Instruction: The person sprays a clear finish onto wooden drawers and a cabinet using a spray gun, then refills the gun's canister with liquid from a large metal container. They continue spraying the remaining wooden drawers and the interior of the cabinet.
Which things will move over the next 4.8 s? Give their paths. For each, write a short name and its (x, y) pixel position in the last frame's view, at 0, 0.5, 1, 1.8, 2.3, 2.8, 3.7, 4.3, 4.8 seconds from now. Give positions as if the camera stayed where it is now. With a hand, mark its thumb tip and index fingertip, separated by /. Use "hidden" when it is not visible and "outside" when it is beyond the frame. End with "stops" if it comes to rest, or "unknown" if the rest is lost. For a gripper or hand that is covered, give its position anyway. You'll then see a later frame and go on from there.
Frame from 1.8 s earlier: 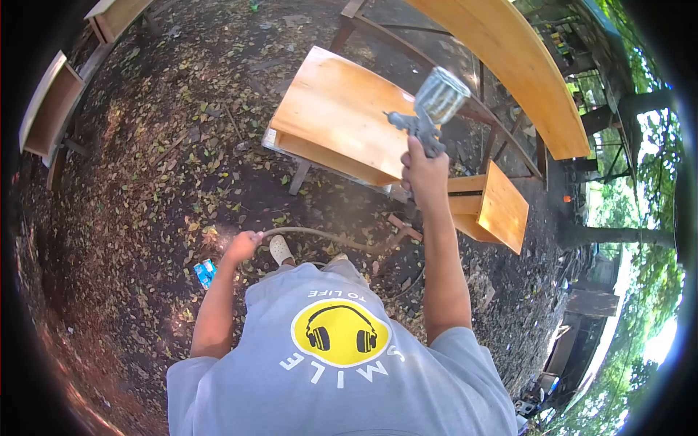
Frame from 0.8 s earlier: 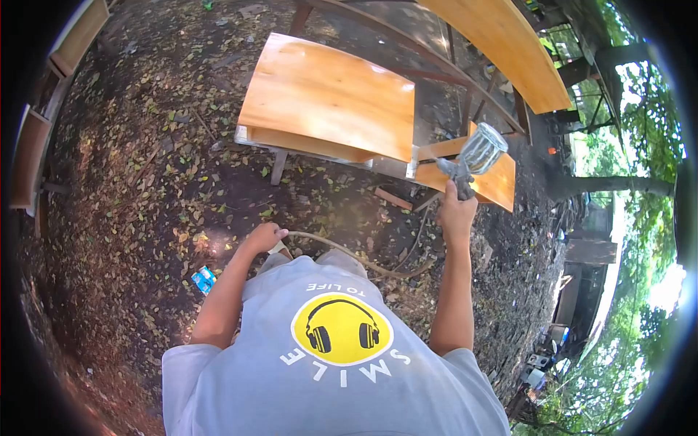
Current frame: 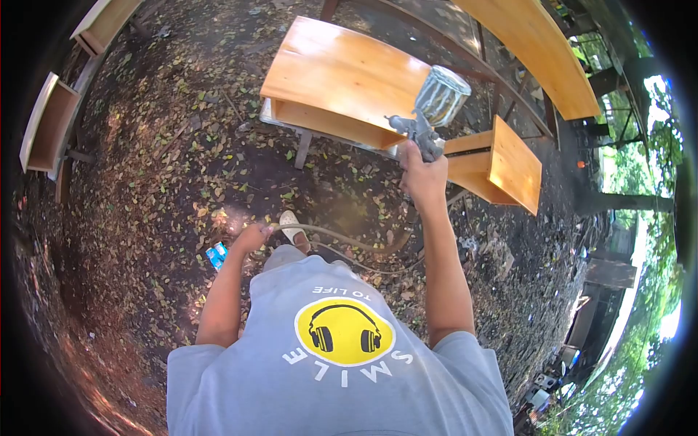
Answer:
metal spray gun with canister: (428, 120) (491, 200) (405, 143) (349, 156) (284, 193) (266, 156) (430, 220) (486, 255) (474, 253)
air hose: (344, 239) (373, 282) (325, 262) (319, 232) (293, 232) (281, 240) (340, 254) (375, 281) (369, 280)
round canister lid: (450, 80) (520, 174) (433, 100) (352, 118) (252, 187) (243, 155) (448, 207) (509, 250) (496, 244)
left hand: (272, 227)/(267, 235) (298, 251)/(290, 254) (260, 263)/(257, 269) (267, 239)/(259, 245) (290, 245)/(279, 243) (280, 261)/(272, 261) (295, 258)/(283, 254) (302, 274)/(291, 271) (317, 275)/(303, 270)
right hand: (408, 146)/(406, 153) (467, 212)/(464, 218) (385, 172)/(385, 180) (349, 198)/(347, 180) (319, 208)/(310, 184) (294, 178)/(288, 163) (410, 235)/(408, 233) (475, 267)/(461, 265) (457, 267)/(448, 272)

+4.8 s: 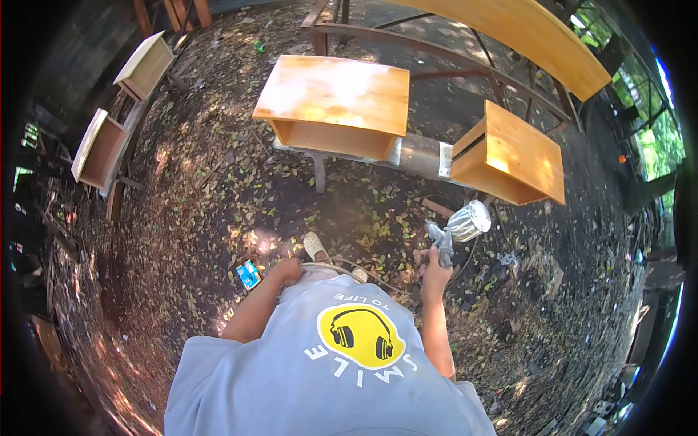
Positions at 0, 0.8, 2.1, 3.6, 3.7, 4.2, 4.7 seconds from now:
metal spray gun with canister: (455, 230) (464, 235) (478, 240) (446, 193) (444, 185) (470, 116) (456, 84)
air hose: (347, 269) (348, 268) (398, 245) (345, 210) (345, 202) (368, 166) (434, 166)
varnished wooden drawer: (334, 104) (334, 104) (336, 102) (313, 106) stops
round canister lid: (481, 216) (492, 223) (507, 231) (471, 179) (468, 170) (489, 96) (460, 63)
left hand: (307, 270)/(296, 267) (309, 270)/(300, 267) (334, 128)/(361, 134) (251, 95)/(258, 116) (256, 93)/(260, 114) (227, 131)/(234, 143) (356, 203)/(347, 190)
right hand: (435, 247)/(426, 255) (445, 248)/(442, 248) (452, 250)/(445, 251) (423, 212)/(421, 214) (422, 204)/(419, 206) (459, 131)/(455, 140) (461, 94)/(456, 100)

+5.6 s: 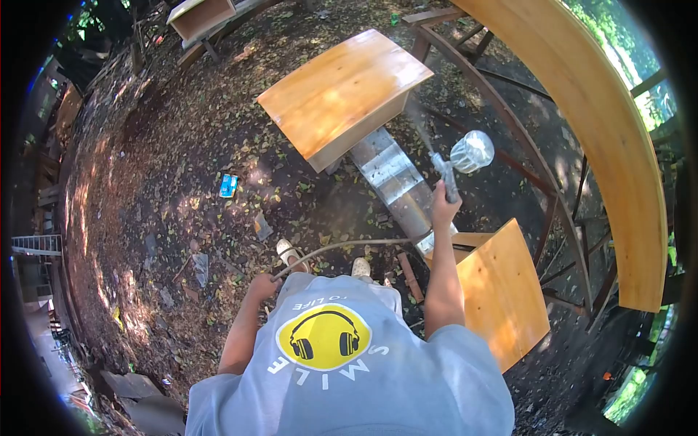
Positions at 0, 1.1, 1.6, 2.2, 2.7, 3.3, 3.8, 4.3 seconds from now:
metal spray gun with canister: (458, 161) (420, 184) (455, 158) (416, 176) (409, 168) (447, 140) (399, 175) (418, 154)
air hose: (344, 244) (335, 261) (340, 239) (339, 263) (336, 259) (348, 238) (338, 264) (342, 248)
round canister lid: (478, 147) (434, 169) (477, 146) (426, 160) (418, 148) (464, 125) (408, 156) (427, 134)
left hand: (281, 282)/(275, 285) (272, 301)/(263, 300) (278, 296)/(269, 298) (275, 299)/(269, 299) (274, 299)/(268, 300) (280, 290)/(274, 293) (265, 293)/(260, 294) (273, 289)/(267, 291)
right hand: (441, 182)/(438, 183) (405, 207)/(404, 208) (438, 169)/(437, 169) (404, 202)/(405, 203) (398, 192)/(401, 190) (432, 154)/(433, 158) (392, 200)/(394, 200) (404, 174)/(409, 174)

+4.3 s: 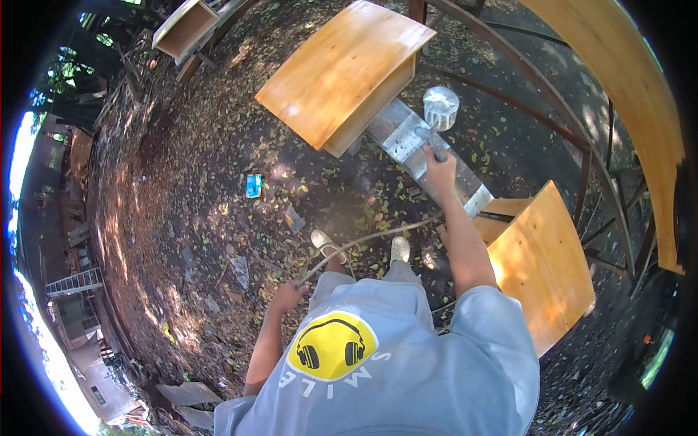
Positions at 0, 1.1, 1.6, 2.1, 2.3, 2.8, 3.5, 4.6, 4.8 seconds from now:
metal spray gun with canister: (436, 123) (400, 158) (438, 110) (450, 94) (436, 104) (402, 142) (416, 133) (447, 154) (420, 176)
air hose: (371, 237) (365, 256) (361, 227) (361, 214) (363, 225) (358, 251) (359, 240) (353, 239) (347, 267)
round canister lid: (442, 99) (400, 133) (447, 88) (460, 72) (442, 81) (404, 119) (422, 111) (470, 133) (442, 152)
left hand: (307, 288)/(302, 290) (307, 292)/(301, 293) (307, 284)/(303, 286) (298, 271)/(297, 279) (298, 276)/(296, 283) (295, 288)/(294, 294) (295, 286)/(295, 291) (277, 291)/(277, 296) (276, 301)/(274, 306)
right hand: (425, 148)/(430, 147) (402, 181)/(404, 179) (425, 129)/(429, 132) (435, 108)/(440, 114) (424, 122)/(430, 126) (398, 163)/(406, 163) (406, 153)/(414, 155) (455, 164)/(434, 173) (431, 190)/(414, 203)

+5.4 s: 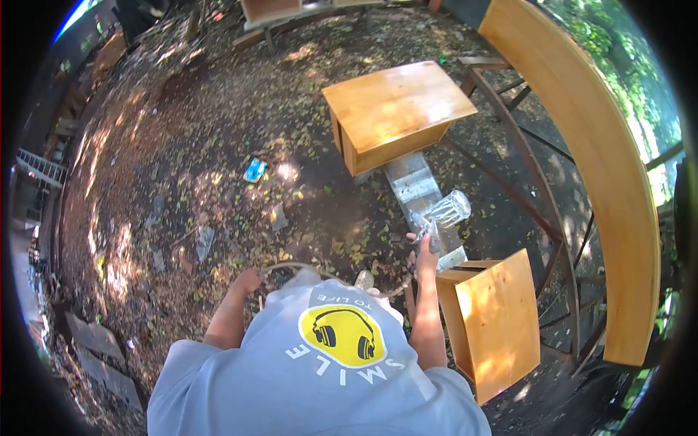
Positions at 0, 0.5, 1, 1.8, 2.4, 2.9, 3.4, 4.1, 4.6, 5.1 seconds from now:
metal spray gun with canister: (438, 220) (393, 301) (369, 369) outside outside outside outside outside (615, 397) (640, 341)
air hose: (305, 266) (299, 310) (278, 343) outside outside outside outside (586, 404) (601, 382) (617, 342)
round canister lid: (461, 203) (419, 286) (395, 361) outside outside outside outside hidden (619, 397) (644, 340)
left hand: (265, 276)/(257, 277) (252, 306)/(247, 305) (249, 319)/(248, 317) (331, 406)/(328, 397) (396, 425)/(390, 421) (407, 428)/(404, 415) outside (571, 402)/(564, 404) (581, 383)/(577, 384) (601, 343)/(597, 344)
right hand: (427, 235)/(420, 231) (365, 316)/(366, 315) (334, 380)/(338, 378) outside outside outside outside outside (612, 396)/(611, 395) (636, 342)/(636, 341)

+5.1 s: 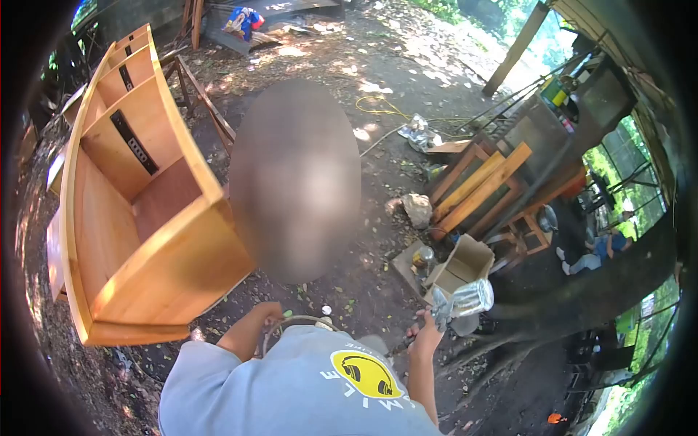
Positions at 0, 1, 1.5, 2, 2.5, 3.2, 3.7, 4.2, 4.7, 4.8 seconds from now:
metal spray gun with canister: (456, 303) (437, 105) (421, 79) (421, 70) (453, 64) (451, 60) (455, 62) (470, 64) stops
air hose: (308, 318) (391, 94) (392, 71) (401, 70) (445, 73) hidden hidden (445, 56) stops
round canister lid: (485, 294) (458, 79) (436, 62) (438, 47) (455, 73) (455, 70) (456, 71) (467, 69) stops
large green metal can with stir stick: hidden (554, 94) (554, 94) (554, 94) (554, 94) (553, 92) (543, 78) (508, 56) (500, 50) (500, 50)
left hand: (284, 321)/(278, 323) (433, 115)/(426, 118) (419, 83)/(412, 88) (419, 75)/(413, 79) (451, 67)/(449, 72) (451, 65)/(448, 68) (452, 66)/(449, 69) (463, 65)/(460, 67) stops
right hand: (428, 312)/(430, 308) (454, 77)/(458, 74) (436, 58)/(439, 58) (437, 45)/(437, 45) (464, 74)/(455, 71) (564, 81)/(568, 89) (555, 62)/(559, 69) (515, 44)/(516, 45) (502, 39)/(504, 37) (502, 39)/(504, 37)

